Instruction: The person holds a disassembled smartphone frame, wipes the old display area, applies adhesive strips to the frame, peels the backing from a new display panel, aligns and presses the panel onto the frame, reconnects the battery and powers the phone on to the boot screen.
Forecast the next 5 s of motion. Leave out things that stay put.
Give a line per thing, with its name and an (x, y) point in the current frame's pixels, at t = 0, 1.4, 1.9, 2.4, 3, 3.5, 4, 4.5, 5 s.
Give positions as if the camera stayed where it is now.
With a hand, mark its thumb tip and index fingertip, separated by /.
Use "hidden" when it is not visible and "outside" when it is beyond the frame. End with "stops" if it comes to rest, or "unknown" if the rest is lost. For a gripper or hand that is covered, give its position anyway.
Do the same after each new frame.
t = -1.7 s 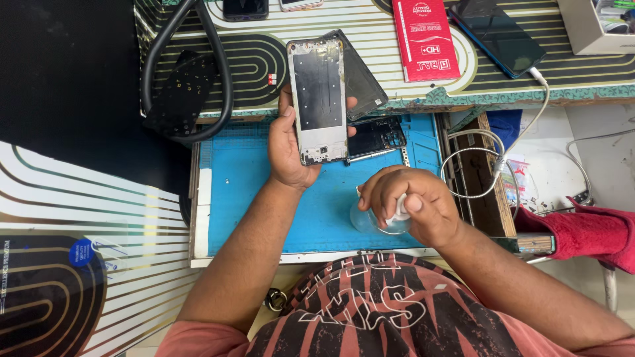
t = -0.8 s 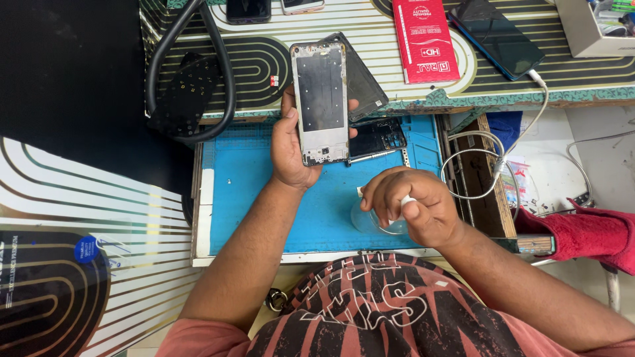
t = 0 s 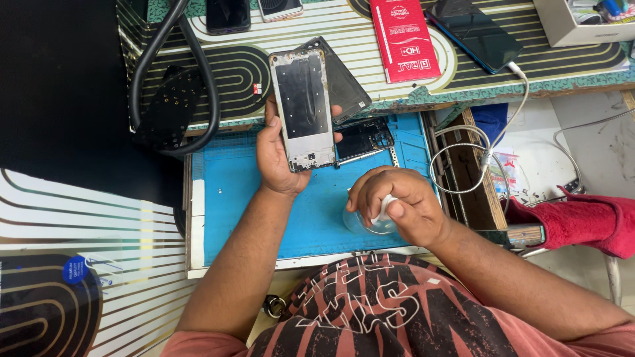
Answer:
silver and black phone frame: (303, 110) (304, 110) (317, 116) (328, 120) (336, 131) (346, 139) (346, 139) (323, 123) (316, 120)
clear plastic bottle: (369, 216) (491, 87) hidden hidden outside stops
white tissue wipe: (384, 208) (567, 46) hidden hidden (373, 77) (379, 82) (364, 84) (348, 83) (336, 108)
left hand: (275, 117)/(289, 83) (276, 119)/(288, 77) (286, 116)/(311, 84) (294, 115)/(325, 85) (303, 120)/(340, 90) (320, 129)/(355, 102) (324, 131)/(357, 104) (298, 119)/(324, 82) (285, 111)/(315, 79)
right hand: (390, 204)/(378, 216) outside/(568, 38) unknown

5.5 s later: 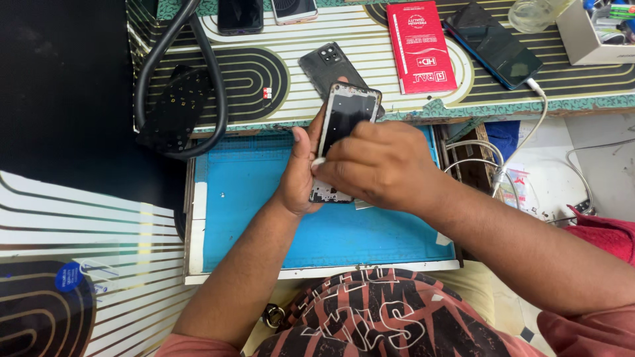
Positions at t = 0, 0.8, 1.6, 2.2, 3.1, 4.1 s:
silver and black phone frame: (344, 139) (343, 145) (336, 137) (346, 144) (318, 126) (291, 122)
white tissue wipe: (319, 164) (348, 95) (330, 141) (348, 88) (308, 144) (316, 136)
left hand: (296, 131)/(341, 95) (277, 130)/(340, 93) (274, 127)/(326, 95) (294, 132)/(342, 89) (258, 130)/(301, 83) (256, 121)/(294, 79)
right hand: (337, 149)/(339, 149) (342, 126)/(337, 127) (340, 143)/(339, 144) (360, 94)/(365, 95) (309, 167)/(309, 163) (323, 141)/(330, 138)

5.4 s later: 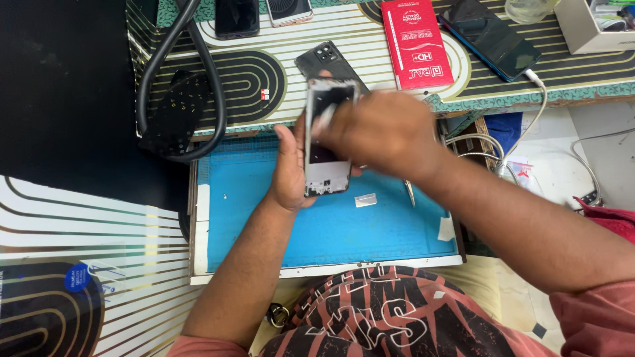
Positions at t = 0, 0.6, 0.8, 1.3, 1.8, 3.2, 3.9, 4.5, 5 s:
silver and black phone frame: (330, 137) (337, 143) (336, 141) (292, 119) (342, 143) (337, 133) (311, 126) (292, 120) (307, 125)
white tissue wipe: (323, 120) (357, 85) (362, 82) (320, 163) (324, 131) (315, 145) (331, 127) (327, 159) (399, 68)
left hand: (275, 127)/(327, 89) (290, 130)/(339, 94) (291, 128)/(331, 89) (253, 116)/(287, 74) (290, 139)/(343, 101) (279, 132)/(335, 95) (279, 121)/(299, 78) (260, 115)/(281, 76) (273, 123)/(293, 81)
right hand: (332, 131)/(334, 132) (358, 89)/(362, 93) (363, 96)/(365, 100) (338, 180)/(326, 177) (339, 139)/(339, 140) (330, 149)/(325, 149) (347, 141)/(335, 138) (339, 157)/(334, 150) (415, 51)/(419, 45)

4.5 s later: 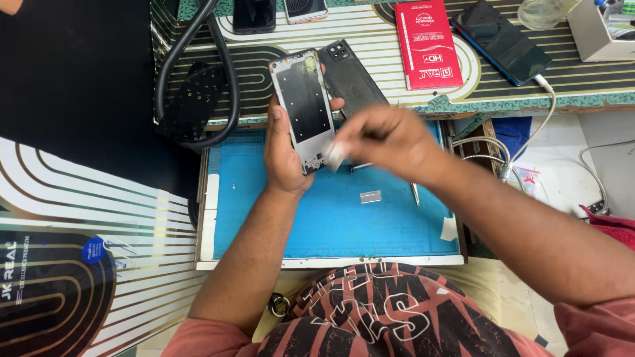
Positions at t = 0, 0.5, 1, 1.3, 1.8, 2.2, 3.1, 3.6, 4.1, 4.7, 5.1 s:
silver and black phone frame: (303, 111) (316, 117) (307, 118) (324, 126) stops
white tissue wipe: (334, 154) (409, 68) (376, 57) stops
wooden drawer with white interior: (561, 177) (561, 177) (561, 177) (561, 177) (603, 213) (619, 230) (613, 231) stops
yellow packet with blue label: hidden hidden hidden hidden hidden (610, 132) (592, 126) (586, 122) (613, 133) stops
left hand: (273, 104)/(295, 69) (285, 113)/(306, 74) (265, 109)/(307, 72) (282, 113)/(330, 81) (297, 116)/(345, 86) (295, 114)/(339, 87) (301, 113)/(341, 89) stops
right hand: (347, 148)/(342, 141) (425, 49)/(429, 43) (525, 48)/(525, 61) (513, 216)/(541, 226) (507, 236)/(541, 264) (527, 277)/(551, 292) (597, 122)/(582, 104) (577, 136)/(578, 113) (534, 116)/(529, 113) (539, 112)/(530, 108) (581, 99)/(581, 95)

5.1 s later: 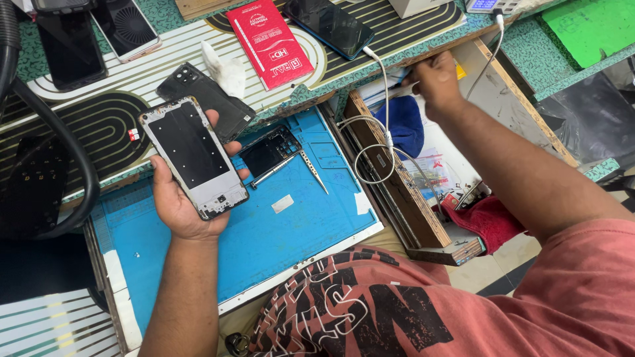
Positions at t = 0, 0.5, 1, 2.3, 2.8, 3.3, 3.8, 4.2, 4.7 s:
silver and black phone frame: (195, 158) (192, 159) (195, 157) (195, 158) (223, 239) (231, 245) (224, 246) stops
white packet with yellow OG lettering: hidden hidden hidden (386, 85) (458, 79) (410, 108) (299, 197) (277, 199) (281, 202)
left hand: (148, 157)/(187, 115) (145, 157)/(185, 116) (149, 157)/(189, 115) (150, 154)/(191, 115) (223, 224)/(242, 206) (253, 228)/(246, 194) (321, 230)/(273, 158) (299, 218)/(263, 157) (314, 239)/(289, 158)
right hand: (408, 52)/(407, 49) (376, 88)/(376, 76) (376, 78)/(369, 74) (384, 95)/(379, 79) (503, 81)/(505, 81) (447, 113)/(435, 73) (312, 194)/(288, 170) (327, 179)/(324, 175) (333, 187)/(333, 183)

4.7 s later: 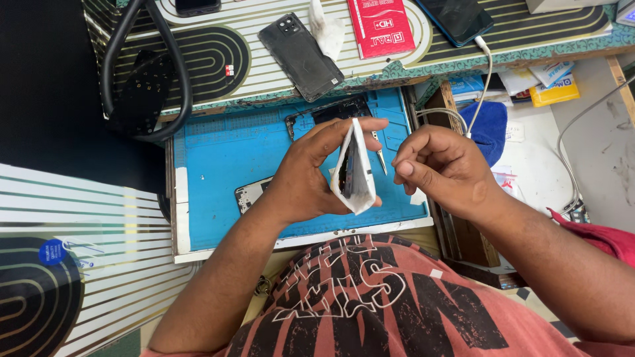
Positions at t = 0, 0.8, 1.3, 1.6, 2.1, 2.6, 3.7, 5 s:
white packet with yellow OG lettering: (354, 167) (464, 75) outside outside (467, 1) stops
white and blue packet with yellow edge: hidden hidden hidden hidden hidden (519, 82) (604, 106) (374, 190)
left hand: (378, 210)/(383, 124) (328, 159)/(339, 104) (314, 154)/(322, 134) (290, 159)/(296, 143) (270, 148)/(276, 139) (309, 135)/(314, 125) (261, 138)/(265, 129) (378, 228)/(394, 152)
right hand: (406, 169)/(406, 165) (494, 83)/(509, 76) (425, 15)/(415, 1) outside (538, 45)/(537, 54) (510, 93)/(537, 70) (609, 104)/(613, 100) (415, 192)/(405, 167)

